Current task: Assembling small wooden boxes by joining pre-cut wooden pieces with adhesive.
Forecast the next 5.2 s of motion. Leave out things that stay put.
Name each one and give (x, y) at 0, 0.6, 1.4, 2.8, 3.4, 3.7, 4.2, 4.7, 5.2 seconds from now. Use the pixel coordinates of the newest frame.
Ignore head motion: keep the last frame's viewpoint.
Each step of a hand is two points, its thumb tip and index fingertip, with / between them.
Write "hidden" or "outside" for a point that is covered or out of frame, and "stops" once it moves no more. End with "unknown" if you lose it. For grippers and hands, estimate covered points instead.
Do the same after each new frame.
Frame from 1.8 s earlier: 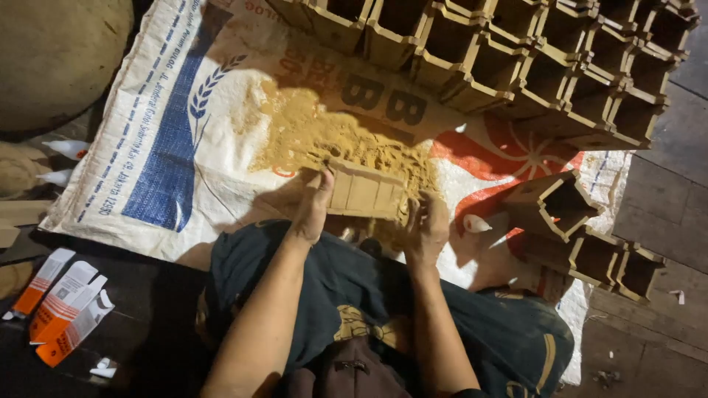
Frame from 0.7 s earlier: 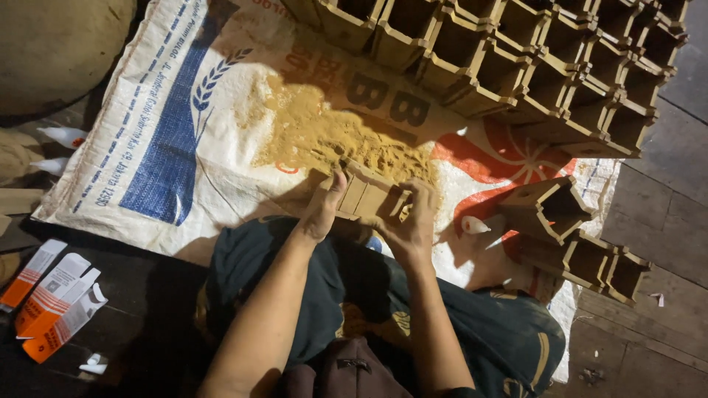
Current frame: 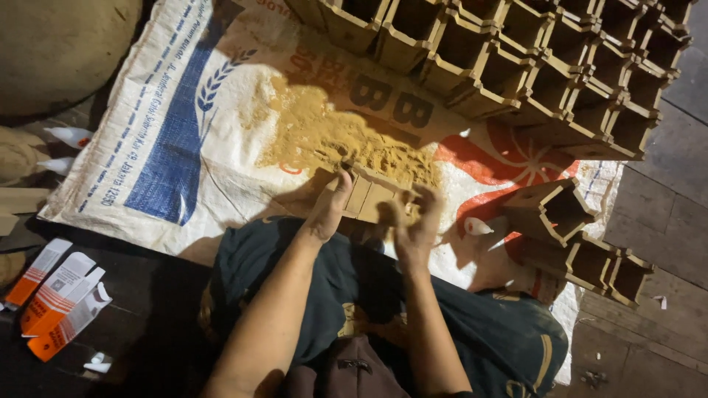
small wooden box: (375, 197) (368, 183) (368, 192) (371, 178) (370, 176) (376, 179) (367, 176) (378, 183) (375, 180)
left hand: (348, 170)/(354, 172) (333, 154)/(339, 148) (347, 163)/(371, 164) (324, 170)/(344, 165) (320, 162)/(345, 148) (327, 170)/(353, 159) (313, 158)/(347, 139) (321, 174)/(344, 165) (321, 164)/(354, 150)
right hand: (392, 199)/(417, 186) (404, 220)/(411, 221) (356, 208)/(388, 190) (366, 199)/(368, 202) (345, 227)/(347, 200) (336, 229)/(340, 203) (407, 215)/(412, 217) (372, 204)/(373, 207) (350, 219)/(338, 209)

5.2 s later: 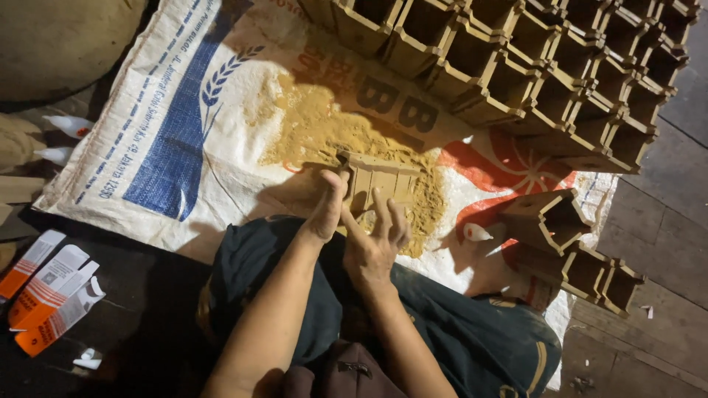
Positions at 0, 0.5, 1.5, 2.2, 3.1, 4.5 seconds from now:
left hand: (328, 166)/(359, 153) (327, 168)/(358, 157) (317, 160)/(347, 153) (320, 169)/(354, 190) (307, 162)/(337, 153) (339, 152)/(373, 176)
right hand: (352, 221)/(341, 211) (364, 221)/(353, 201) (406, 227)/(408, 217) (390, 226)/(410, 219) (385, 217)/(390, 219) (408, 215)/(417, 206)

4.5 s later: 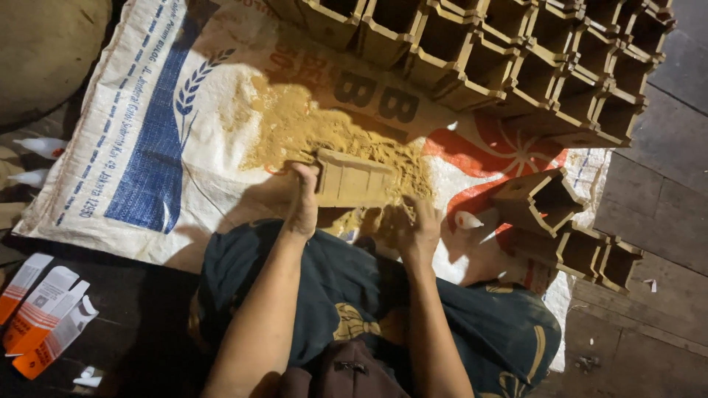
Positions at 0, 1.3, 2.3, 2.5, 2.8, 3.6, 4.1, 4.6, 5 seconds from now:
small wooden box: (353, 180) (359, 182) (356, 181) (361, 188) (362, 187) (361, 187) (358, 182) (361, 188) (360, 194)
left hand: (313, 152)/(353, 172) (294, 156)/(358, 161) (288, 162)/(326, 181) (296, 169)/(321, 190) (299, 167)/(321, 189) (306, 165)/(322, 190) (305, 165)/(331, 181) (313, 168)/(331, 190) (321, 172)/(343, 194)
right hand: (396, 209)/(404, 199) (394, 195)/(408, 186) (382, 213)/(386, 206) (376, 215)/(396, 202) (377, 208)/(399, 200) (359, 213)/(389, 195) (401, 228)/(390, 220) (362, 211)/(376, 208) (370, 199)/(392, 192)

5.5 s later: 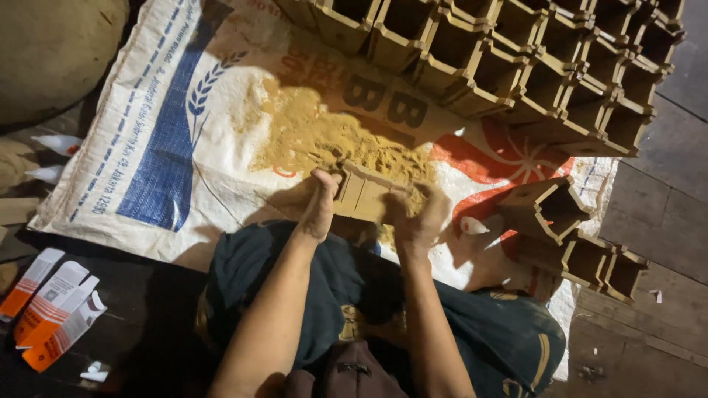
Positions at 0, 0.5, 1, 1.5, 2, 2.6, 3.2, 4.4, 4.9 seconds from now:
small wooden box: (373, 193) (366, 187) (364, 194) (347, 170) (357, 175) (361, 180) (372, 190) (373, 206) (372, 198)
small white glue bottle: (473, 226) (473, 226) (473, 226) (473, 226) (473, 226) (473, 226) (473, 226) (477, 229) (397, 256)
left hand: (312, 168)/(336, 192) (311, 175)/(341, 189) (314, 167)/(344, 192) (295, 162)/(333, 141) (298, 173)/(321, 156) (324, 164)/(377, 170) (311, 172)/(348, 166) (311, 199)/(330, 182) (318, 189)/(344, 167)
right hand: (393, 188)/(416, 182) (405, 215)/(406, 219) (384, 193)/(398, 198) (411, 199)/(420, 191) (364, 223)/(370, 213) (342, 204)/(358, 200) (347, 206)/(378, 194) (462, 221)/(467, 224) (387, 258)/(402, 248)

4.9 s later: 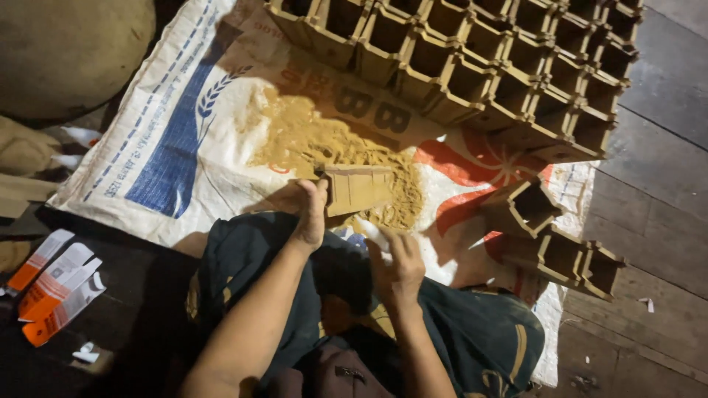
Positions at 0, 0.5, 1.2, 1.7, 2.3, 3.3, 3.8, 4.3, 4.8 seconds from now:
small white glue bottle: (374, 234) (346, 232) (346, 229) (338, 228) (336, 227) (337, 227) (343, 224) (351, 224) (360, 223)
left hand: (305, 176)/(332, 163) (298, 181)/(328, 173) (290, 165)/(332, 155) (296, 180)/(333, 167) (297, 174)/(337, 158) (301, 177)/(339, 163) (300, 178)/(329, 173) (298, 177)/(327, 172) (295, 172)/(332, 163)
right hand: (366, 239)/(379, 228) (350, 237)/(354, 226) (349, 235)/(355, 224) (345, 233)/(346, 226) (342, 233)/(343, 227) (345, 232)/(343, 225) (350, 230)/(349, 225) (354, 228)/(356, 224) (359, 227)/(365, 223)

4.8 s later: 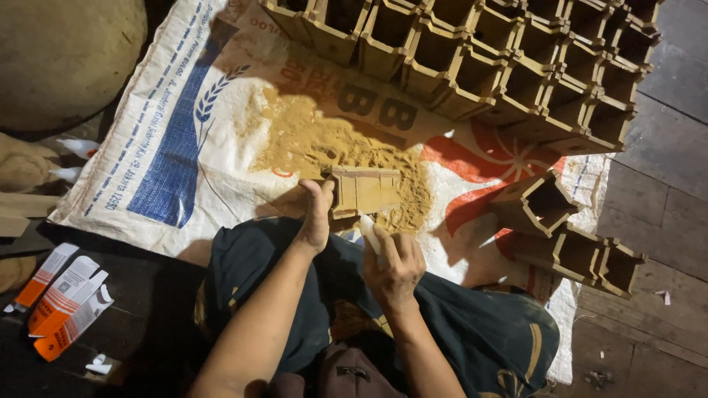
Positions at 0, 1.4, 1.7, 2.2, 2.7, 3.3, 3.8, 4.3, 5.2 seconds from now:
small wooden box: (365, 190) (362, 192) (363, 191) (366, 190) (367, 191) (364, 192) (354, 188) (285, 149) (348, 196)
small white glue bottle: (370, 232) (394, 228) (399, 226) (404, 225) (422, 225) (408, 226) (424, 224) (464, 222) (477, 233)
left hand: (299, 179)/(337, 165) (298, 189)/(335, 177) (299, 189)/(336, 178) (303, 180)/(347, 168) (300, 183)/(349, 164) (297, 185)/(352, 180) (311, 183)/(327, 183) (300, 168)/(289, 159) (324, 176)/(334, 177)
right hand: (368, 234)/(374, 230) (393, 228)/(398, 224) (398, 227)/(403, 224) (402, 225)/(408, 224) (418, 223)/(425, 222) (405, 224)/(411, 224) (415, 225)/(429, 221) (453, 227)/(467, 221) (390, 227)/(410, 190)

